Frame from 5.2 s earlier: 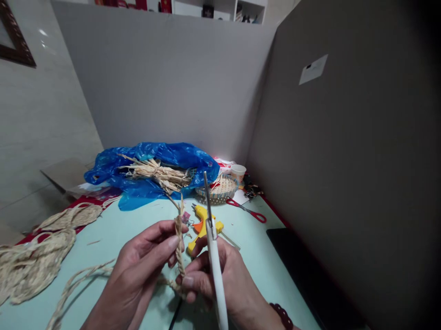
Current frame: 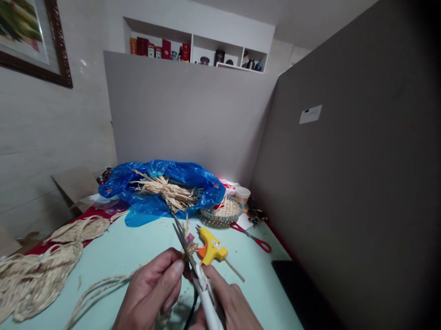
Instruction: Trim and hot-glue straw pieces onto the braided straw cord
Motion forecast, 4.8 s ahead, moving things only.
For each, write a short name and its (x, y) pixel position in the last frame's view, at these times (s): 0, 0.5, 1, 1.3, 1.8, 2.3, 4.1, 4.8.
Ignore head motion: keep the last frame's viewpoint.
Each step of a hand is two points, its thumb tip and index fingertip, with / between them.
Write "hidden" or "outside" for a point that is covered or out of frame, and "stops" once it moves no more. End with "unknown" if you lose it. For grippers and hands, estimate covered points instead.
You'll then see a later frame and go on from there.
white-handled scissors: (199, 278) (231, 251) (243, 251) (246, 256) (249, 253) (245, 253) (249, 262) (249, 262)
yellow hot glue gun: (211, 247) (211, 247) (211, 247) (211, 247) (211, 247) (211, 247) (205, 248) (199, 249)
braided straw cord: hidden (157, 255) (179, 255) (188, 264) (183, 255) (165, 267) (85, 297) (120, 307)
right hand: outside/(193, 288) (231, 270)/(231, 261) (252, 271)/(250, 262) (259, 274)/(258, 265) (262, 269)/(258, 260) (247, 259)/(252, 255) (206, 262)/(212, 255) (194, 256)/(203, 249)

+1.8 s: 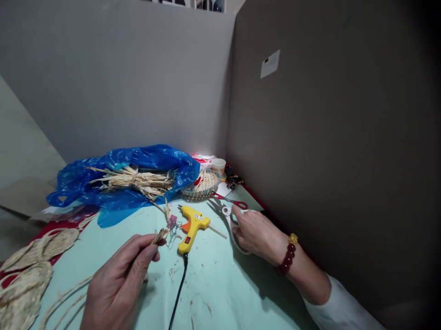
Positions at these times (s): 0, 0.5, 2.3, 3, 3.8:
yellow hot glue gun: (194, 225) (194, 225) (189, 223) (182, 226) (181, 245)
braided straw cord: (157, 242) (140, 259) (45, 322) (101, 309) (148, 297)
left hand: (159, 244)/(159, 241) (147, 233)/(146, 240) (40, 226)/(46, 230) unknown
right hand: (239, 225)/(237, 219) (227, 222)/(232, 217) (191, 235)/(197, 228) (178, 235)/(186, 226) (247, 235)/(244, 237)

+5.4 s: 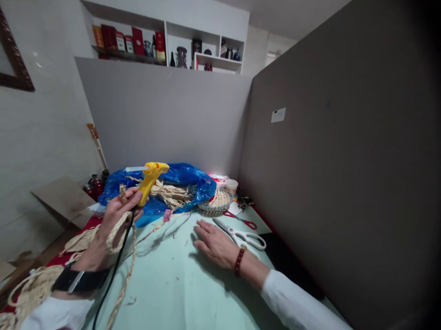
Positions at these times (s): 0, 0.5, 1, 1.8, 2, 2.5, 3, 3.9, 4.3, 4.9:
yellow hot glue gun: hidden (158, 174) (166, 184) (203, 198) (204, 197) (199, 211) (199, 215) (201, 212) (204, 212) (212, 221)
braided straw cord: hidden (132, 217) (137, 234) (162, 257) (142, 262) (161, 266) (151, 250) (154, 236) (150, 234) (154, 240)
right hand: (192, 248)/(189, 237) outside/(153, 318) (150, 281)/(149, 266) (201, 202)/(196, 209) (210, 201)/(201, 213) (200, 237)/(195, 227) (194, 236)/(194, 228) (206, 225)/(200, 222) (205, 225)/(202, 221) (209, 232)/(198, 235)

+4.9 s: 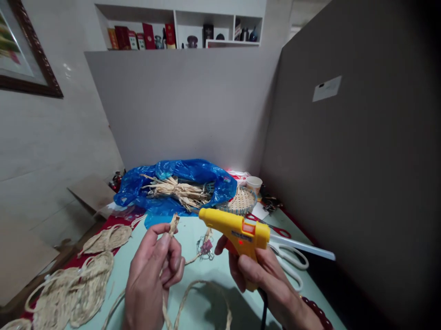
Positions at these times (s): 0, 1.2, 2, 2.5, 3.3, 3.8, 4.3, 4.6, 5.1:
yellow hot glue gun: (240, 236) (247, 228) (239, 249) (242, 235) (241, 228) (244, 229) (245, 227) (247, 226) (250, 227)
braided straw cord: (165, 261) (210, 269) (205, 271) (209, 265) (218, 266) (218, 267) (220, 271) (220, 273) (219, 278)
left hand: (173, 231)/(174, 234) (223, 265)/(217, 266) (217, 266)/(207, 254) (216, 257)/(210, 253) (223, 263)/(219, 276) (224, 269)/(220, 279) (224, 270)/(227, 262) (220, 269)/(224, 274) (227, 274)/(230, 278)
right hand: (238, 255)/(221, 253) (223, 256)/(229, 248) (220, 275)/(221, 267) (219, 265)/(223, 255) (224, 259)/(219, 255) (224, 259)/(230, 258) (224, 263)/(231, 256) (223, 258)/(234, 257) (223, 263)/(233, 257)

